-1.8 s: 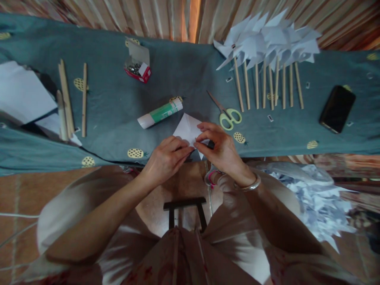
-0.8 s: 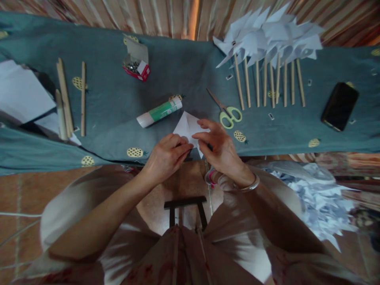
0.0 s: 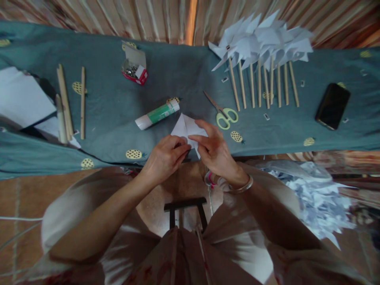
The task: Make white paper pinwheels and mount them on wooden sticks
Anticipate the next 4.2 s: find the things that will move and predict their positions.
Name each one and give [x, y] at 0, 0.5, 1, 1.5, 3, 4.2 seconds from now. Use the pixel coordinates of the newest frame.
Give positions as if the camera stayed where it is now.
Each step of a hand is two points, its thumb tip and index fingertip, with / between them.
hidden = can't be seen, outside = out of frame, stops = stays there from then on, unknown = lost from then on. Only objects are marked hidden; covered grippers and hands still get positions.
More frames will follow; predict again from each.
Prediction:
left hand: [187, 150]/[191, 148] [177, 144]/[181, 143] [182, 149]/[185, 147] [177, 142]/[178, 141] [179, 138]/[180, 133] [180, 143]/[182, 141]
right hand: [200, 144]/[187, 138] [211, 137]/[201, 135] [209, 141]/[198, 140] [206, 145]/[193, 143] [202, 147]/[191, 144] [198, 143]/[182, 137]

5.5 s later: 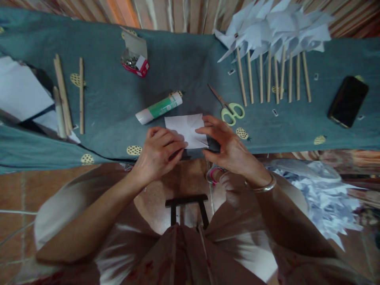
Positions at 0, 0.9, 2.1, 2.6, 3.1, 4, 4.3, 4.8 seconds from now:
left hand: [183, 148]/[187, 148] [178, 151]/[183, 152] [184, 154]/[189, 152] [183, 155]/[189, 152] [184, 155]/[190, 155] [184, 156]/[194, 152] [187, 157]/[194, 154] [189, 156]/[193, 154]
right hand: [205, 149]/[196, 134] [204, 151]/[198, 150] [197, 142]/[192, 144] [198, 148]/[196, 148] [195, 142]/[193, 146] [193, 142]/[190, 143] [194, 142]/[188, 141] [195, 142]/[191, 144]

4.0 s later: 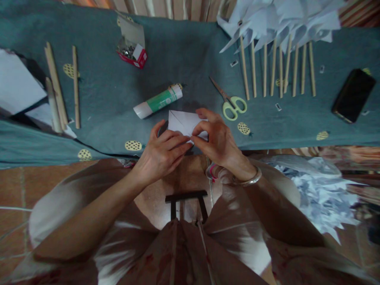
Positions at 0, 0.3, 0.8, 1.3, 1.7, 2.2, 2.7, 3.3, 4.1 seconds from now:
left hand: [184, 151]/[194, 148] [187, 152]/[194, 150] [189, 152]/[193, 149] [188, 149]/[193, 148] [188, 149]/[192, 147] [188, 149]/[192, 149] [186, 148]/[192, 146] [178, 136]/[185, 139] [191, 147]/[195, 148]
right hand: [192, 138]/[189, 139] [194, 138]/[188, 136] [195, 138]/[190, 139] [196, 138]/[189, 139] [196, 142]/[189, 141] [195, 142]/[180, 137] [201, 138]/[186, 133] [214, 134]/[202, 130] [205, 147]/[203, 133]

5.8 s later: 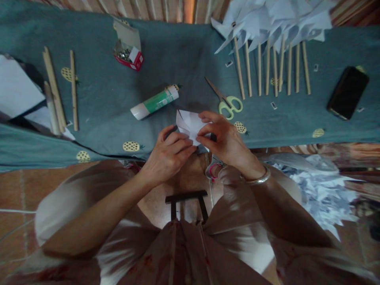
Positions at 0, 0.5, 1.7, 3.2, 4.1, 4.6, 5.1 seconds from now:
left hand: [191, 153]/[197, 150] [191, 152]/[197, 149] [191, 151]/[197, 149] [178, 134]/[182, 133] [192, 145]/[192, 145] [185, 147]/[186, 146] [190, 152]/[192, 146]
right hand: [198, 138]/[198, 139] [196, 137]/[195, 140] [195, 136]/[192, 135] [213, 133]/[200, 127] [215, 142]/[199, 127] [209, 147]/[202, 141] [205, 144]/[201, 148]

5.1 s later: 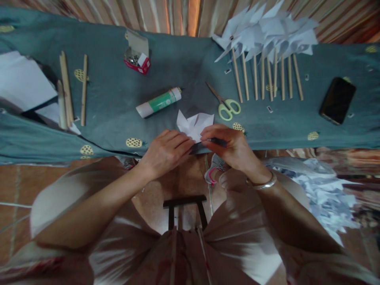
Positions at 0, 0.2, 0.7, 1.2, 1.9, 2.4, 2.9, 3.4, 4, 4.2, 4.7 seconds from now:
right hand: [205, 142]/[201, 145] [203, 142]/[199, 144] [202, 138]/[197, 136] [200, 135]/[197, 133] [200, 134]/[196, 134] [199, 135]/[197, 134] [197, 134]/[193, 135] [196, 137]/[192, 141] [198, 135]/[192, 141] [197, 135]/[192, 141] [200, 137]/[191, 138]

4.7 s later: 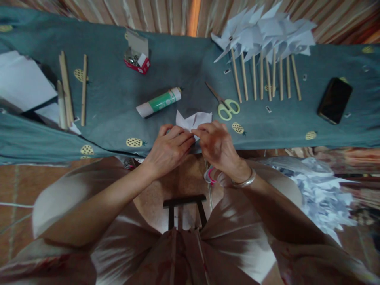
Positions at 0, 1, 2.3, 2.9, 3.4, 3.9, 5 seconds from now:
left hand: [191, 146]/[195, 142] [191, 145]/[196, 141] [192, 145]/[196, 143] [192, 146]/[196, 143] [192, 144]/[197, 138] [191, 145]/[197, 141] [182, 135]/[185, 136]
right hand: [200, 137]/[191, 138] [207, 126]/[204, 126] [202, 132]/[198, 137] [202, 131]/[199, 137] [201, 132]/[197, 137] [201, 137]/[193, 135] [200, 131]/[191, 132]

